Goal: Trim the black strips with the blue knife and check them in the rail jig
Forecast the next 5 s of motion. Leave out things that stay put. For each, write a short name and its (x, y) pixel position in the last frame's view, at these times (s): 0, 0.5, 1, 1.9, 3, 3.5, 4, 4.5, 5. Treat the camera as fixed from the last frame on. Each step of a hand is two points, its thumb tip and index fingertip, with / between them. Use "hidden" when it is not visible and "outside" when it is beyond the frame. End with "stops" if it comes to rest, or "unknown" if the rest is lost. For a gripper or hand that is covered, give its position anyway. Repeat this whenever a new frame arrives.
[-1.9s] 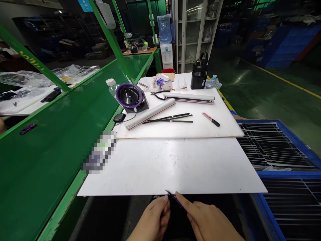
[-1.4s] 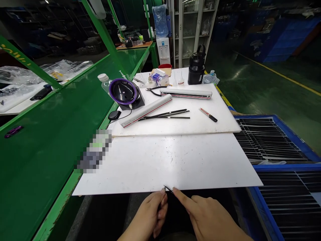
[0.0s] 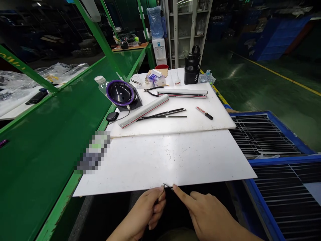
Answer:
blue utility knife: (171, 188) (175, 186) (174, 187) (173, 188) (173, 188) (173, 188) (189, 202) (177, 187) (172, 188)
thin black strip: (161, 195) (161, 193) (159, 204) (160, 203) (159, 205) (158, 205) (158, 206) (157, 207) (159, 205)
left hand: (164, 185)/(160, 201) (164, 191)/(165, 206) (165, 187)/(166, 201) (167, 185)/(163, 201) (167, 186)/(163, 200) (165, 186)/(162, 200) (166, 186)/(163, 200) (164, 189)/(170, 200) (166, 189)/(164, 200)
right hand: (197, 215)/(174, 188) (193, 208)/(176, 185) unknown

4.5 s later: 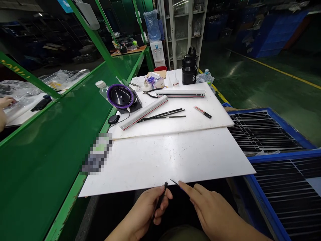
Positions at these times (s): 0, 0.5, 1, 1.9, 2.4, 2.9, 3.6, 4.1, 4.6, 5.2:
blue utility knife: (178, 185) (173, 186) (173, 186) (189, 197) (178, 183) (174, 185) (174, 185) (179, 180) (176, 184) (176, 185)
left hand: (164, 187)/(171, 197) (167, 187)/(165, 197) (166, 187)/(165, 197) (165, 188)/(161, 197) (166, 186)/(172, 195) (167, 185)/(166, 197) stops
right hand: (198, 203)/(178, 183) (200, 213)/(175, 186) (199, 215)/(175, 186) (201, 215)/(176, 187) (197, 202)/(179, 182) (199, 213)/(176, 186) (199, 216)/(175, 187) (201, 205)/(179, 181) (197, 205)/(177, 183) unknown

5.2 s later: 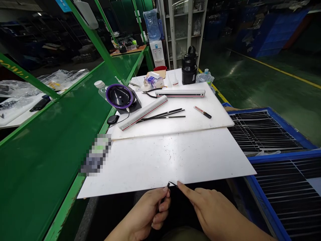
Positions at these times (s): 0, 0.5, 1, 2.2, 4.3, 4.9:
blue utility knife: (175, 186) (175, 187) (175, 186) (176, 187) hidden (157, 144)
thin black strip: (160, 206) (161, 205) (162, 205) (158, 206) (130, 157) (153, 125)
left hand: (167, 189)/(168, 198) (169, 189)/(164, 203) (170, 188)/(165, 201) (169, 189)/(165, 198) (159, 151)/(173, 142) (167, 111)/(169, 118)

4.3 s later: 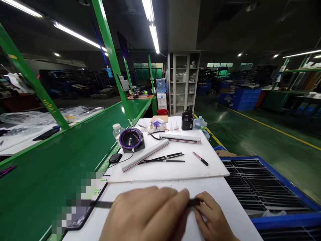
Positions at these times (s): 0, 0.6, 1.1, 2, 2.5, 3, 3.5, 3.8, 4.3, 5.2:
thin black strip: (145, 204) (162, 170) (165, 173) (179, 152) (185, 152) (192, 153) (172, 152) (172, 151) (173, 152) (185, 155)
white train-shaped rail jig with red stripe: (146, 155) (146, 155) (146, 155) (144, 149) (175, 147) (172, 143) (173, 151) (173, 151) (173, 151) (184, 156)
left hand: (178, 197)/(187, 191) (175, 158)/(175, 164) (175, 157)/(174, 160) (130, 157)/(128, 152) (138, 153)/(140, 151) (139, 155)/(141, 152) (136, 156)/(144, 157) (139, 157)/(145, 157) (144, 160)/(146, 157) (161, 164)/(160, 161)
right hand: (199, 205)/(191, 205) (179, 157)/(176, 155) (185, 154)/(185, 156) (202, 147)/(205, 147) unknown

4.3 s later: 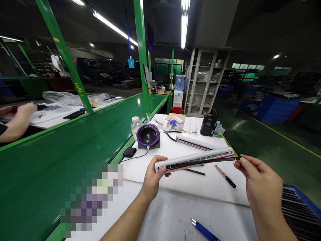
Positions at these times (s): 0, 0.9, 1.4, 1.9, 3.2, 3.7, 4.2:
thin black strip: (200, 163) (215, 170) (204, 168) (203, 165) (198, 164) stops
white train-shaped rail jig with red stripe: (196, 160) (214, 169) (204, 169) (203, 164) (198, 163) stops
left hand: (165, 166)/(166, 161) (184, 175)/(181, 169) (178, 167)/(175, 163) (177, 165)/(171, 157) (171, 162)/(165, 152) (171, 162)/(166, 153) (173, 163)/(168, 154)
right hand: (241, 158)/(243, 156) (205, 171)/(197, 167) (232, 162)/(224, 159) (241, 162)/(233, 158) stops

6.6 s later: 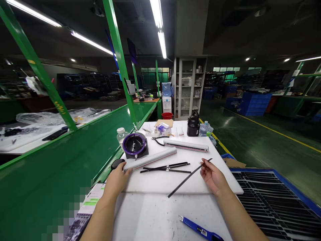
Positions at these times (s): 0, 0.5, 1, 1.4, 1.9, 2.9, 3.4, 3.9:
thin black strip: (191, 175) (184, 177) (181, 172) (180, 173) (178, 175) (179, 175) (168, 162) (184, 174)
left hand: (130, 167)/(125, 163) (171, 179)/(175, 187) (167, 178)/(163, 193) (164, 178)/(159, 193) (163, 178)/(164, 189) (163, 178)/(156, 193) (159, 174)/(161, 178) (165, 186)/(170, 180)
right hand: (204, 159)/(204, 159) (201, 162)/(200, 160) (206, 160)/(203, 157) (213, 156)/(206, 159) (213, 156)/(207, 159) (211, 161)/(207, 161) (206, 161)/(204, 161) (200, 169)/(196, 160)

